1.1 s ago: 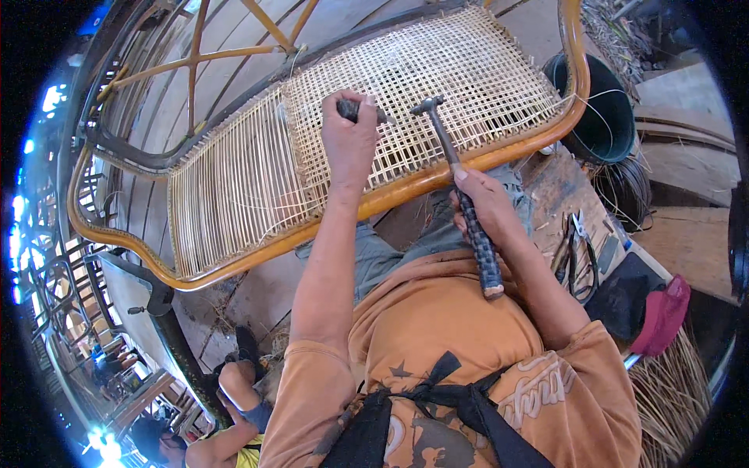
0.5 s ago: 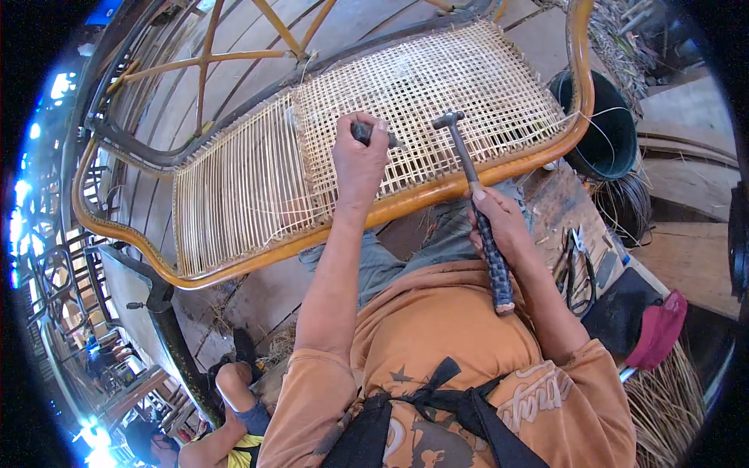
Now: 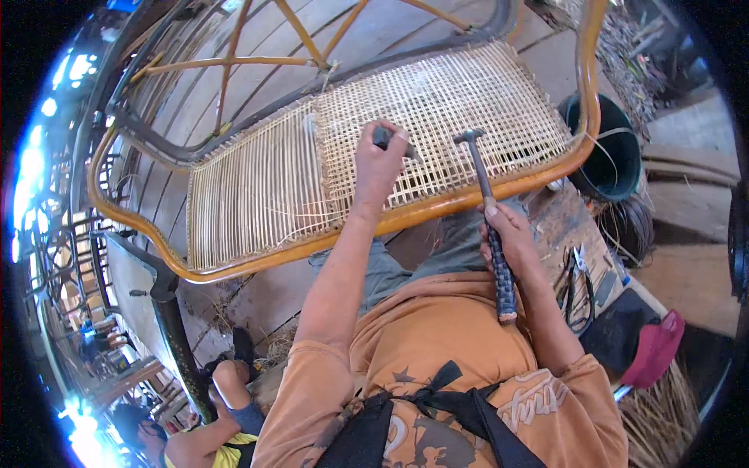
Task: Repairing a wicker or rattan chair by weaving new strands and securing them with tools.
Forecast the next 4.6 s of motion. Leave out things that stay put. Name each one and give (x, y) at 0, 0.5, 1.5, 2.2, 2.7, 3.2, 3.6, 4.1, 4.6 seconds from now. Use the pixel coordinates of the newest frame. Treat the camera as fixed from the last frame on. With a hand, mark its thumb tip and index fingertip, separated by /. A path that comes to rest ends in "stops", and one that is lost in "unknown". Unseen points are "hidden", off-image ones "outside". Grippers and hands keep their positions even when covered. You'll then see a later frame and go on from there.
hammer with black wrapped handle: (490, 220) (478, 197) (473, 200) (479, 200) (484, 194) (480, 201) (491, 210) (497, 202) (472, 173)
short dark-handled chisel tool: (393, 142) (388, 116) (392, 119) (405, 113) (408, 110) (411, 119) (413, 129) (375, 130) (372, 109)
left hand: (406, 132)/(396, 131) (399, 108)/(391, 108) (405, 111)/(397, 111) (417, 110)/(408, 112) (422, 108)/(413, 105) (424, 111)/(415, 112) (426, 119)/(417, 119) (378, 118)/(373, 121) (379, 98)/(373, 99)
right hand: (488, 208)/(477, 210) (474, 183)/(470, 195) (471, 178)/(462, 191) (478, 172)/(468, 188) (483, 169)/(473, 183) (479, 175)/(472, 196) (490, 185)/(483, 206) (496, 184)/(485, 194) (472, 155)/(462, 164)

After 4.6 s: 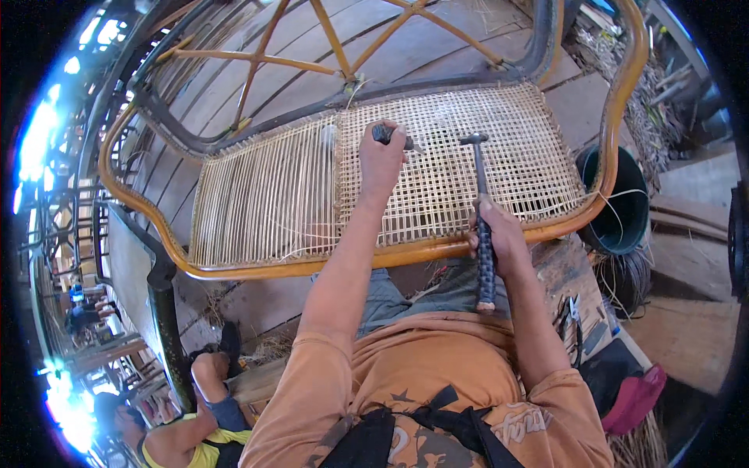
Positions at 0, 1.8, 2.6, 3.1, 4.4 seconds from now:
hammer with black wrapped handle: (483, 218) (551, 353) stops
short dark-handled chisel tool: (394, 138) (544, 288) (575, 321) (609, 301) (533, 255)
left hand: (404, 128)/(397, 128) (509, 328)/(536, 315) (327, 233)/(321, 231) (330, 230)/(326, 228) (336, 233)/(334, 228)
right hand: (486, 200)/(474, 205) (541, 299)/(527, 288) (566, 337)/(586, 318) (594, 313)/(598, 307) (515, 284)/(523, 271)

